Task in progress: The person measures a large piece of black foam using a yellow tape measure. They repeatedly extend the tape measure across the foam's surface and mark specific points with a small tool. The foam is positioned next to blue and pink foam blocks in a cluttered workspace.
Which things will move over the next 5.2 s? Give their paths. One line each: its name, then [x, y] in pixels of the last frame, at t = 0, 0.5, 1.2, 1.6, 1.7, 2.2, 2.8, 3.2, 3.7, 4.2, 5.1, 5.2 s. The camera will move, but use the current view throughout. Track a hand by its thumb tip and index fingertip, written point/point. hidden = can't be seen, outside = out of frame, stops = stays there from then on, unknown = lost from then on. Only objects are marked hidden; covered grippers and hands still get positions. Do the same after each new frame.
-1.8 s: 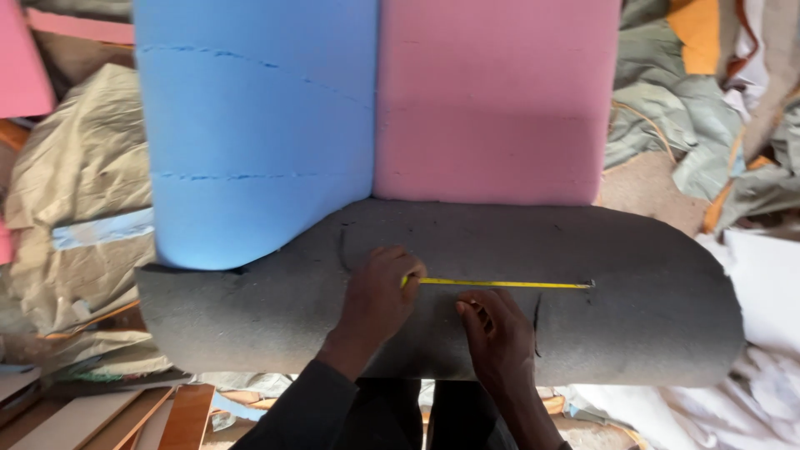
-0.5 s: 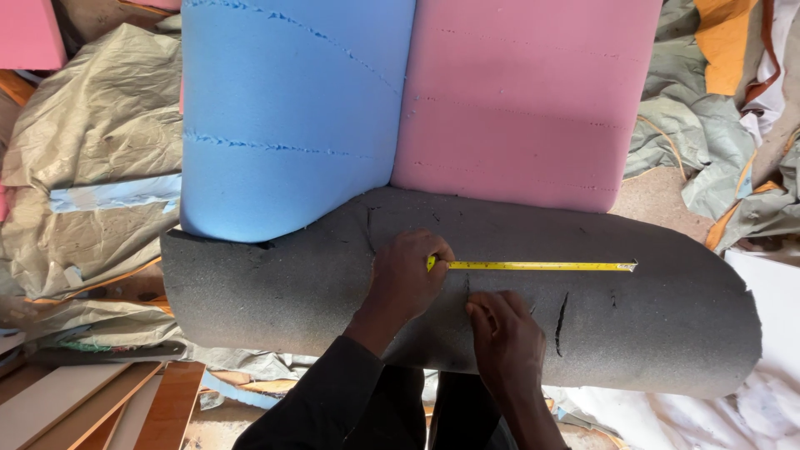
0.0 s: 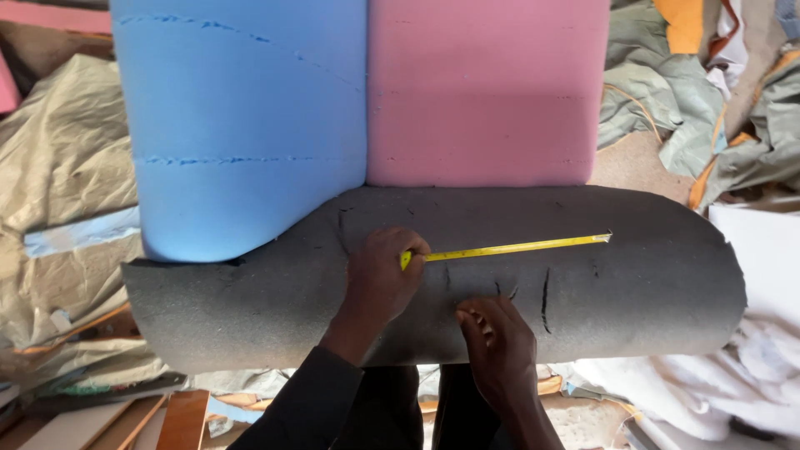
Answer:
yellow tape measure: [408, 260] [488, 341] [552, 414] [571, 397] [582, 391] [586, 375] [577, 369] [577, 364] [555, 360] [557, 368] [408, 370] [408, 370]
small marking tool: [458, 311] hidden hidden hidden hidden hidden [607, 381] [589, 371] [594, 365] [591, 360] hidden hidden
left hand: [415, 260]/[423, 258] [497, 331]/[505, 331] [564, 405]/[569, 407] [578, 388]/[583, 389] [586, 384]/[589, 387] [585, 375]/[591, 377] [577, 365]/[581, 368] [573, 362]/[577, 364] [576, 360]/[578, 355] [579, 369]/[581, 363] [423, 364]/[426, 363] [424, 364]/[429, 364]
right hand: [462, 315]/[459, 314] [600, 357]/[597, 352] [684, 419]/[683, 418] [695, 407]/[694, 406] [698, 403]/[697, 401] [691, 381]/[697, 383] [606, 381]/[608, 381] [594, 370]/[592, 371] [601, 366]/[598, 366] [596, 362]/[597, 363] [554, 398]/[553, 397] [557, 398]/[557, 399]

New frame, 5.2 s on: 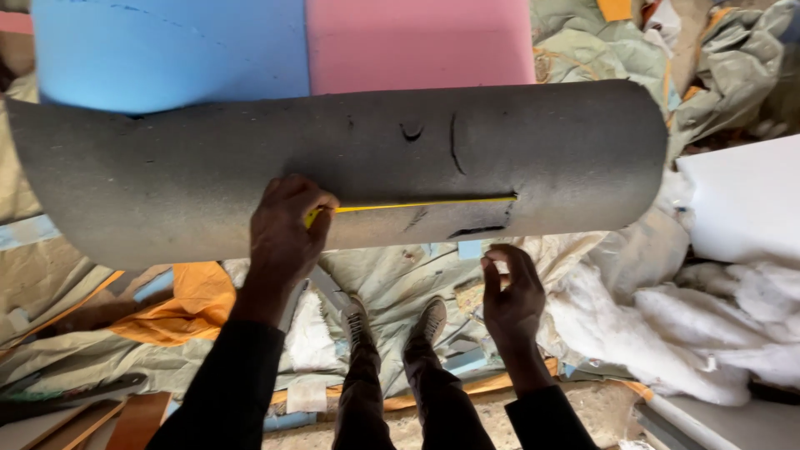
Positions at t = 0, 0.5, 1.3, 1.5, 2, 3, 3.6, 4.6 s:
yellow tape measure: [312, 216] [315, 217] [329, 212] [329, 212] [310, 215] [270, 195] [149, 120] [179, 116]
small marking tool: hidden hidden [357, 221] [354, 220] [356, 221] [383, 249] [353, 173] [359, 171]
left hand: [332, 213]/[337, 210] [330, 208]/[333, 209] [326, 206]/[328, 214] [327, 206]/[327, 213] [326, 207]/[327, 208] [279, 187]/[287, 186] [165, 115]/[170, 116] [196, 117]/[201, 116]
right hand: [489, 259]/[489, 261] [470, 230]/[470, 234] [359, 223]/[360, 222] [358, 221]/[359, 219] [360, 220]/[358, 219] [390, 252]/[388, 249] [354, 169]/[359, 172] [360, 168]/[365, 170]

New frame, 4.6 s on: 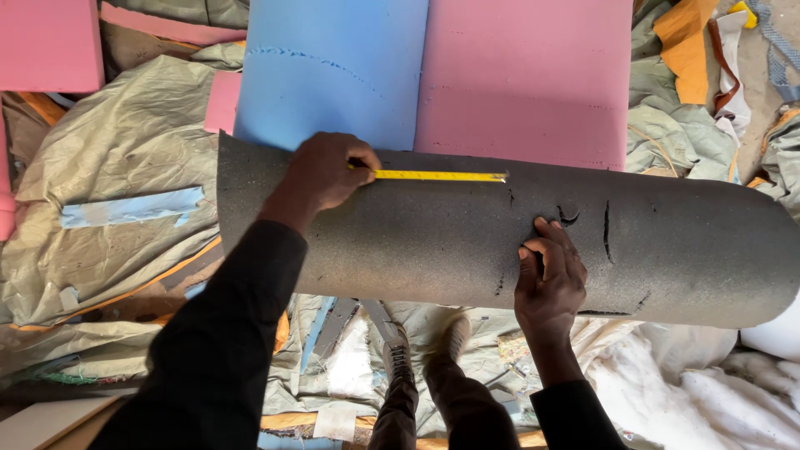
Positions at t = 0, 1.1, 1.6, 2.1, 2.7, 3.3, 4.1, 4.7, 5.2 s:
yellow tape measure: [358, 169] [352, 167] [334, 171] [335, 169] [335, 165] [323, 150] [320, 150] [323, 153] [325, 261]
small marking tool: [522, 247] hidden hidden [362, 190] [363, 185] [365, 180] [375, 207] [386, 236] [435, 354]
left hand: [372, 172]/[377, 171] [363, 170]/[367, 171] [347, 176]/[347, 171] [344, 171]/[347, 168] [347, 165]/[348, 161] [341, 147]/[344, 145] [335, 148]/[342, 147] [342, 154]/[344, 151] [343, 256]/[343, 261]
right hand: [524, 244]/[529, 248] [479, 201]/[489, 202] [481, 205]/[492, 203] [358, 188]/[367, 187] [361, 185]/[372, 189] [361, 178]/[374, 180] [371, 203]/[384, 208] [388, 235]/[393, 237] [439, 360]/[436, 353]

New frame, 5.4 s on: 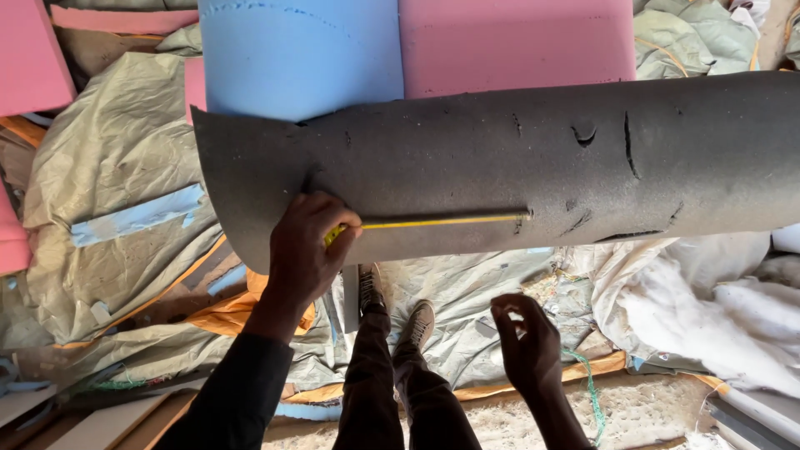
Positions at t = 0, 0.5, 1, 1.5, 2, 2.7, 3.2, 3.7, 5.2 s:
yellow tape measure: [335, 234] [334, 233] [335, 233] [334, 232] [337, 232] [336, 233] [335, 235] [335, 235] [316, 230]
small marking tool: [494, 304] [503, 252] [495, 248] [489, 248] [475, 259] [462, 247] [461, 244] [432, 253] [356, 230]
left hand: [355, 226]/[354, 230] [355, 227]/[355, 229] [359, 228]/[356, 226] [353, 227]/[349, 229] [354, 225]/[350, 227] [353, 230]/[351, 224] [348, 230]/[345, 229] [348, 228]/[342, 226] [335, 225]/[334, 224]
right hand: [499, 310]/[494, 307] [507, 251]/[508, 253] [500, 245]/[502, 251] [492, 247]/[496, 251] [478, 258]/[480, 264] [462, 243]/[467, 246] [459, 244]/[465, 247] [434, 253]/[439, 258] [360, 231]/[363, 232]

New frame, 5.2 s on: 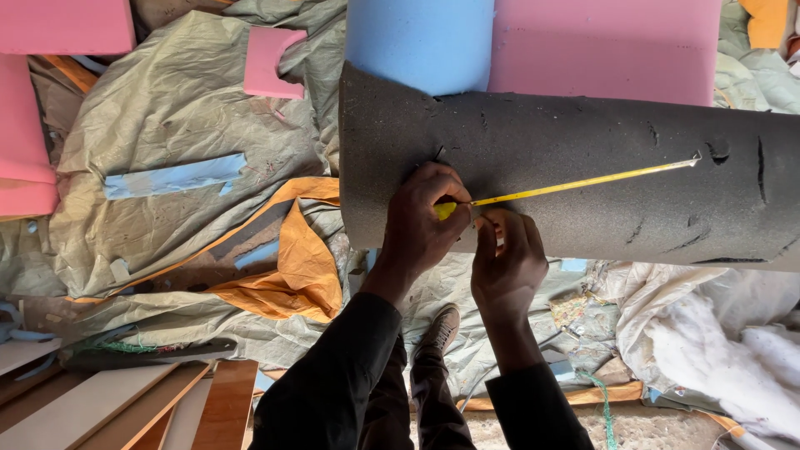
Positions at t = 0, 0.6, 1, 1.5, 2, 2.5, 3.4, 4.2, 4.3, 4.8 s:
yellow tape measure: [445, 210] [447, 211] [446, 210] [446, 212] [448, 210] [452, 212] [408, 112] stops
small marking tool: [479, 216] [478, 213] [475, 237] [474, 245] [503, 274] [611, 201] [489, 128] [485, 135] [487, 124] [485, 167]
left hand: [467, 208]/[466, 206] [466, 207]/[466, 204] [466, 208]/[466, 206] [466, 210]/[465, 206] [462, 208]/[465, 205] [473, 211]/[471, 208] [416, 105]/[412, 94] stops
right hand: [485, 217]/[485, 220] [482, 214]/[486, 217] [480, 237]/[481, 239] [475, 245]/[479, 246] [504, 275]/[504, 272] [615, 195]/[619, 203] [491, 123]/[498, 126] [490, 133]/[490, 137] [492, 122]/[494, 126] [486, 166]/[492, 168]

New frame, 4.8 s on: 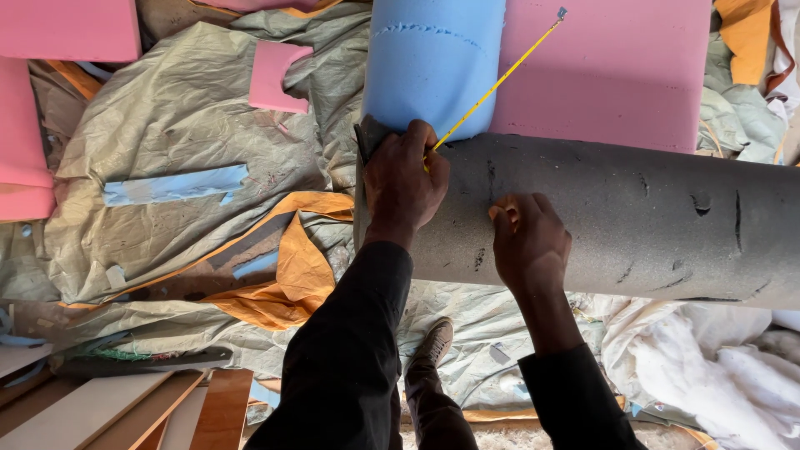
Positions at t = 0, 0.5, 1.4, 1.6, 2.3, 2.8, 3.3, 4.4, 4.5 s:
yellow tape measure: [426, 161] [426, 163] [426, 163] [425, 164] [425, 163] [425, 163] [425, 164] [560, 172] [563, 174]
small marking tool: [491, 210] [488, 225] [486, 235] [475, 270] [476, 273] [473, 286] [481, 306] [677, 215] [676, 208]
left hand: [431, 152]/[431, 145] [432, 152]/[430, 146] [427, 159]/[428, 148] [426, 160]/[427, 149] [426, 158]/[427, 150] [427, 158]/[428, 149] [427, 159]/[430, 149] [574, 164]/[575, 161] [574, 162]/[576, 160]
right hand: [492, 210]/[497, 211] [494, 226]/[497, 227] [489, 235]/[489, 237] [476, 274]/[479, 273] [479, 278]/[481, 276] [475, 288]/[476, 288] [486, 311]/[479, 311] [684, 205]/[679, 211] [680, 200]/[676, 203]

